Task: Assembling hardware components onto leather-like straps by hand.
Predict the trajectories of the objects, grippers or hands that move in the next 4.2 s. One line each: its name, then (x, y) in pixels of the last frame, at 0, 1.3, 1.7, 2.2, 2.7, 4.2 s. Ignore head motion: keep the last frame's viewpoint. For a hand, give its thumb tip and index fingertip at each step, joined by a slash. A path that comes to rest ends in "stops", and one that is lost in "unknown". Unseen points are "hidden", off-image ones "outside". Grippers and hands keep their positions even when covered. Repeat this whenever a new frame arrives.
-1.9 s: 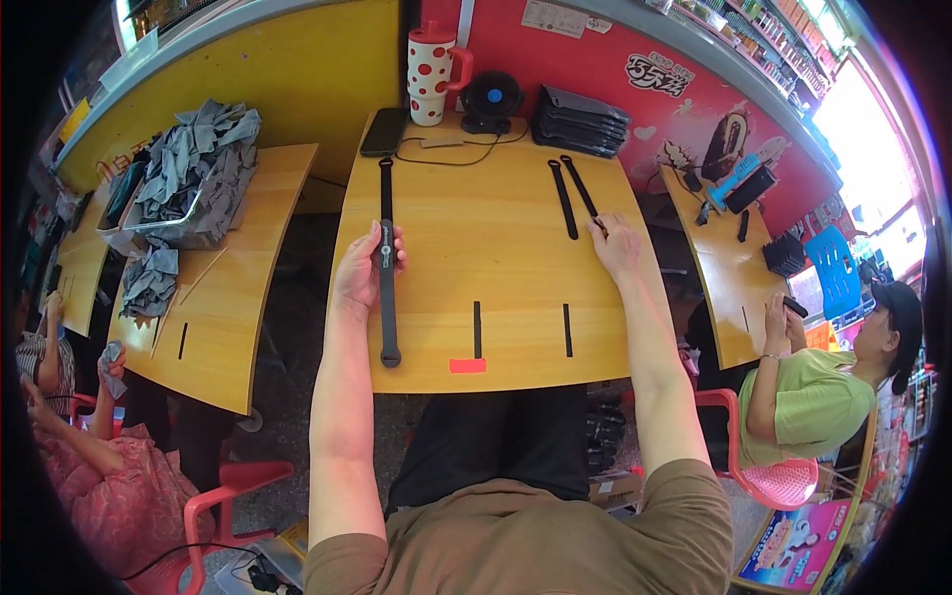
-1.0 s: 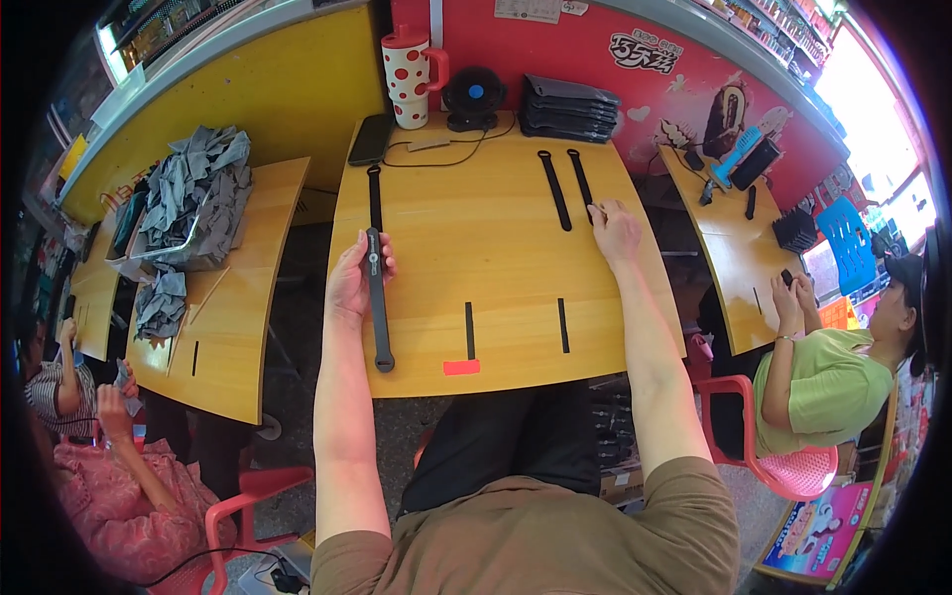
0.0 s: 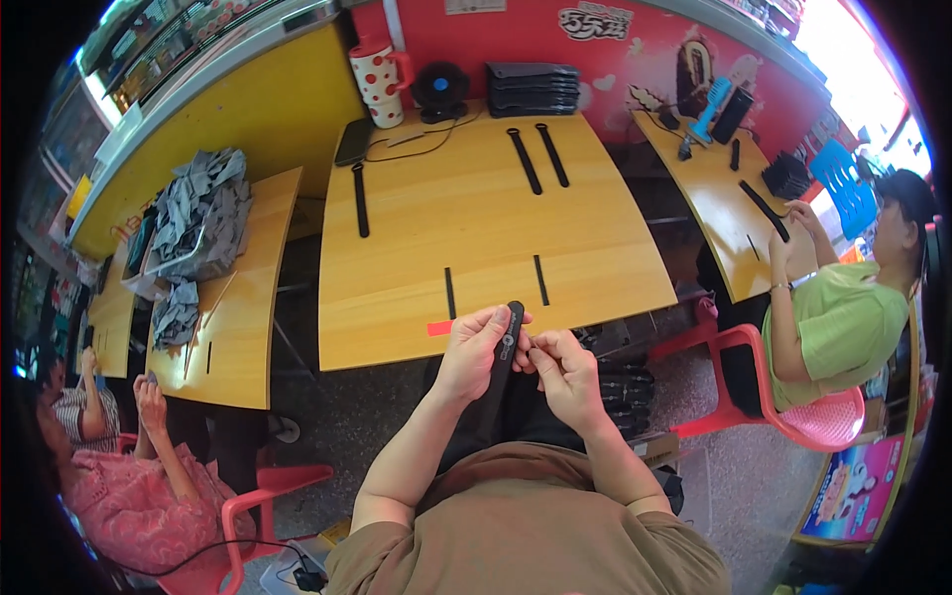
bundle of black straps: (503, 361) (497, 370) (499, 357) (425, 368) (504, 332) (373, 325)
small metal tool: hidden (521, 335) (521, 340) (510, 372) (517, 333) hidden
left hand: (500, 305)/(526, 317) (503, 326)/(521, 331) (508, 341)/(508, 351) (497, 382)/(483, 382) (507, 336)/(510, 313) (336, 269)/(354, 265)
right hand: (535, 349)/(532, 339) (535, 358)/(532, 333) (529, 358)/(528, 334) (538, 382)/(534, 367) (522, 354)/(530, 341) (593, 187)/(597, 196)

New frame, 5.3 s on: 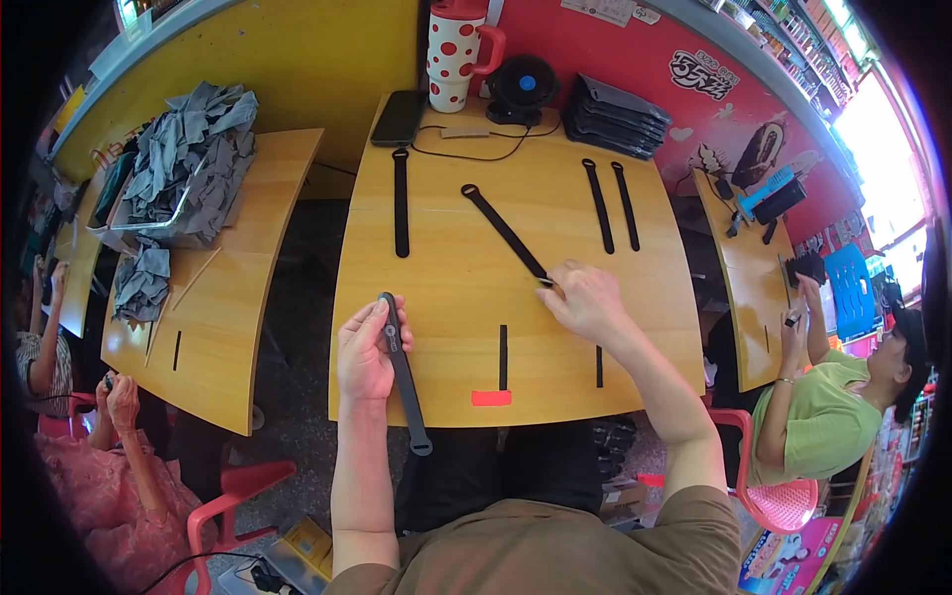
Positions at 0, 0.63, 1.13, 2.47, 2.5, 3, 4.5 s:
bundle of black straps: (403, 375) (399, 372) (412, 376) (554, 446) (553, 446) (553, 434) (546, 417)
black strap with ring end: (507, 235) (560, 180) (560, 191) stops
left hand: (382, 301)/(396, 299) (378, 301)/(394, 300) (390, 306)/(413, 302) (569, 393)/(581, 401) (568, 393)/(580, 401) (571, 416)/(570, 428) (565, 419)/(573, 415)
right hand: (553, 290)/(558, 287) (560, 205)/(564, 204) (578, 319)/(572, 311) (595, 424)/(598, 416) (594, 425)/(598, 416) (594, 434)/(601, 412) (566, 430)/(583, 433)

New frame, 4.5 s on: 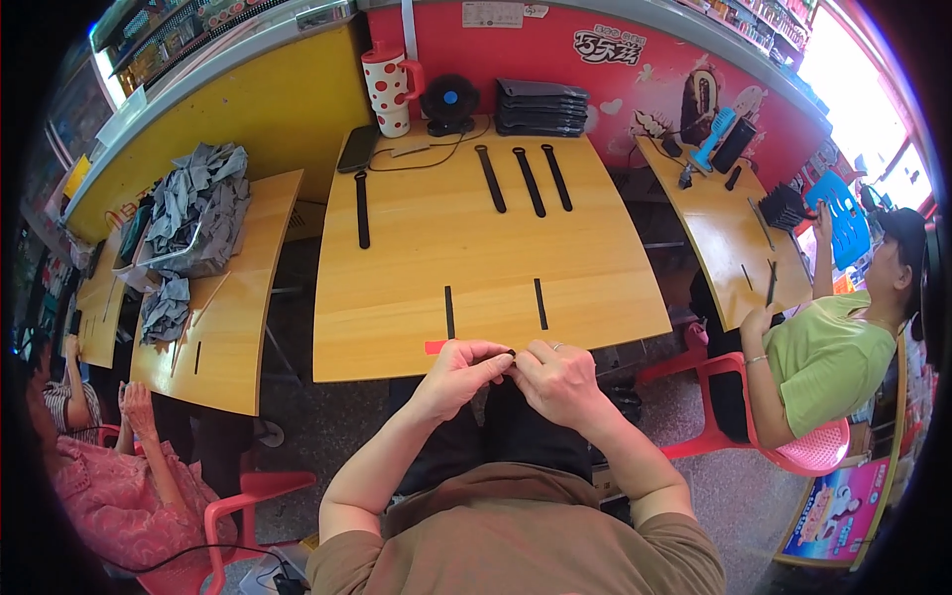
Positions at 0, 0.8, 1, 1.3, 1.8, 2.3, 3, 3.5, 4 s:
bundle of black straps: (491, 358) (462, 330) (472, 341) (472, 340) (336, 294) (364, 353) (374, 367) (397, 366) (493, 394)
black strap with ring end: hidden hidden hidden hidden (466, 387) (530, 250) (446, 171) (454, 176) (454, 176)
small metal tool: hidden (490, 329) (495, 342) hidden hidden hidden hidden (481, 344) (523, 356)
left hand: (507, 356)/(518, 356) (454, 325)/(471, 325) (472, 336)/(485, 332) (471, 335)/(486, 336) (286, 248)/(300, 242) (348, 286)/(369, 294) (354, 304)/(378, 310) (383, 308)/(406, 314) (502, 340)/(519, 346)
right hand: (512, 369)/(528, 370) (477, 355)/(503, 332) (482, 360)/(502, 340) (483, 356)/(496, 356) (525, 430)/(555, 430) (603, 241)/(616, 244) (467, 207)/(475, 202) (491, 355)/(484, 350) (534, 368)/(536, 363)

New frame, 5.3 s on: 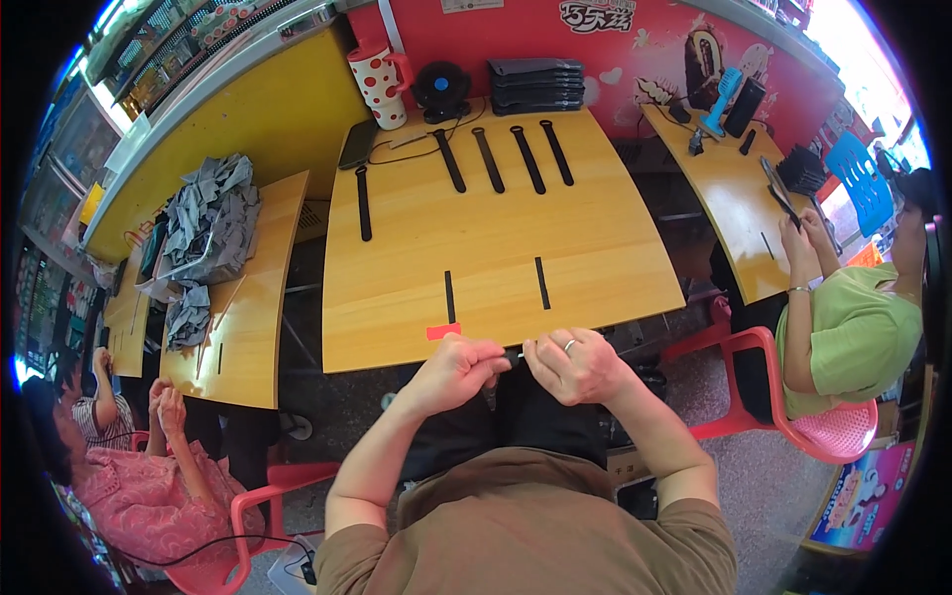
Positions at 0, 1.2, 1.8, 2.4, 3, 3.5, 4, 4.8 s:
bundle of black straps: (498, 361) (474, 378) (471, 379) (479, 379) (484, 384) (318, 283) (378, 346) (378, 362)
black strap with ring end: hidden hidden hidden hidden hidden (456, 433) (483, 230) (402, 161)
left hand: (503, 360)/(493, 369) (499, 335)/(516, 333) (496, 318)/(510, 328) (499, 321)/(514, 331) (504, 363)/(514, 370) (267, 252)/(279, 244) (357, 286)/(374, 287) (371, 314)/(389, 312)
right hand: (546, 365)/(535, 344) (503, 338)/(535, 341) (499, 335)/(532, 337) (501, 360)/(533, 351) (508, 398)/(528, 396) (515, 448)/(545, 451) (553, 199)/(561, 207) (430, 185)/(434, 182)

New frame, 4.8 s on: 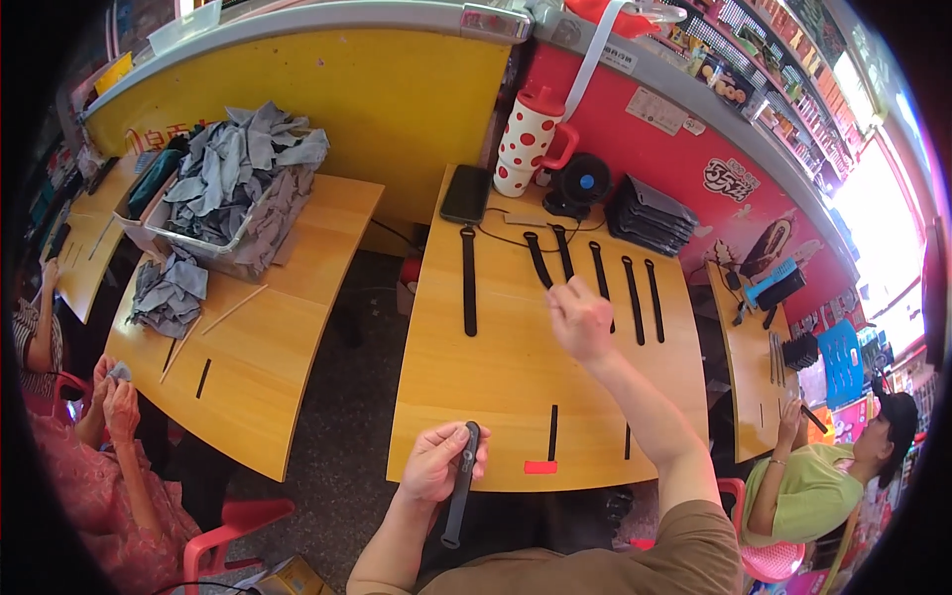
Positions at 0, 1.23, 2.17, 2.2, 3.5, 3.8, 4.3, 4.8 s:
bundle of black straps: (461, 485) (571, 524) (572, 500) (571, 499) (566, 482) (567, 483) (568, 482) (543, 520)
black strap with ring end: (538, 262) (547, 286) stops
left hand: (460, 429)/(483, 433) (593, 471)/(603, 477) (580, 487)/(582, 493) (580, 488)/(581, 495) (574, 484)/(574, 487) (575, 487)/(574, 489) (579, 484)/(580, 480) (575, 472)/(581, 482)
right hand: (552, 299)/(556, 298) (614, 493)/(620, 490) (596, 499)/(607, 486) (598, 499)/(609, 485) (605, 491)/(610, 482) (603, 499)/(610, 485) (584, 488)/(597, 493) (588, 485)/(597, 487)

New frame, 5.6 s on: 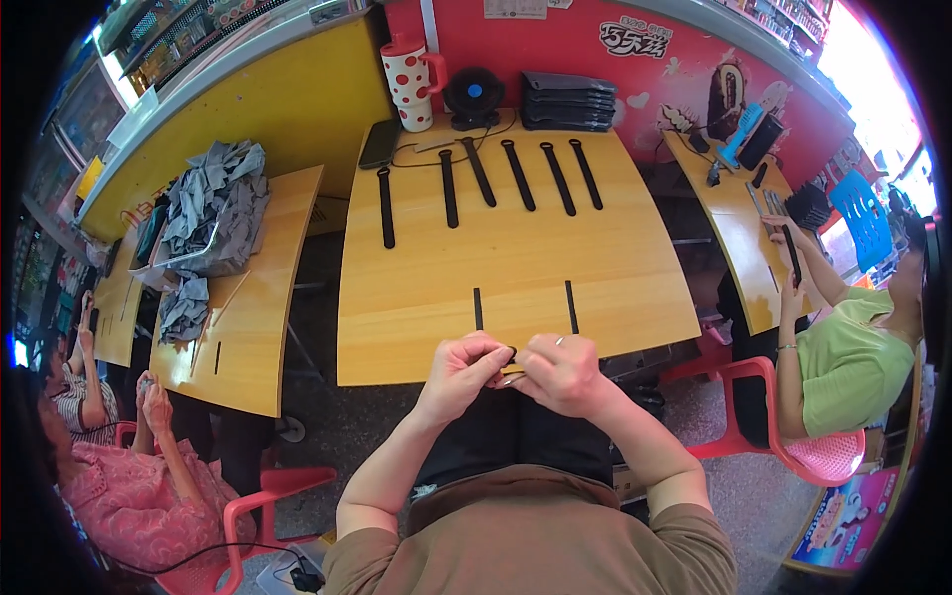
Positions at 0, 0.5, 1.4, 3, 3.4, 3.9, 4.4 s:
bundle of black straps: (501, 358) (379, 319) (381, 358) (500, 406) stops
black strap with ring end: hidden (445, 400) (649, 115) (624, 176) stops
small metal tool: (513, 376) (494, 474) hidden (533, 372) stops
left hand: (506, 350)/(514, 360) (352, 277)/(365, 287) (361, 301)/(377, 300) (506, 352)/(523, 359) (513, 357)/(529, 367) stops
right hand: (510, 376)/(529, 362) (482, 443)/(505, 444) (697, 128)/(701, 132) (543, 380)/(542, 375) (543, 385)/(544, 379) (543, 381)/(543, 372) (544, 391)/(542, 369)

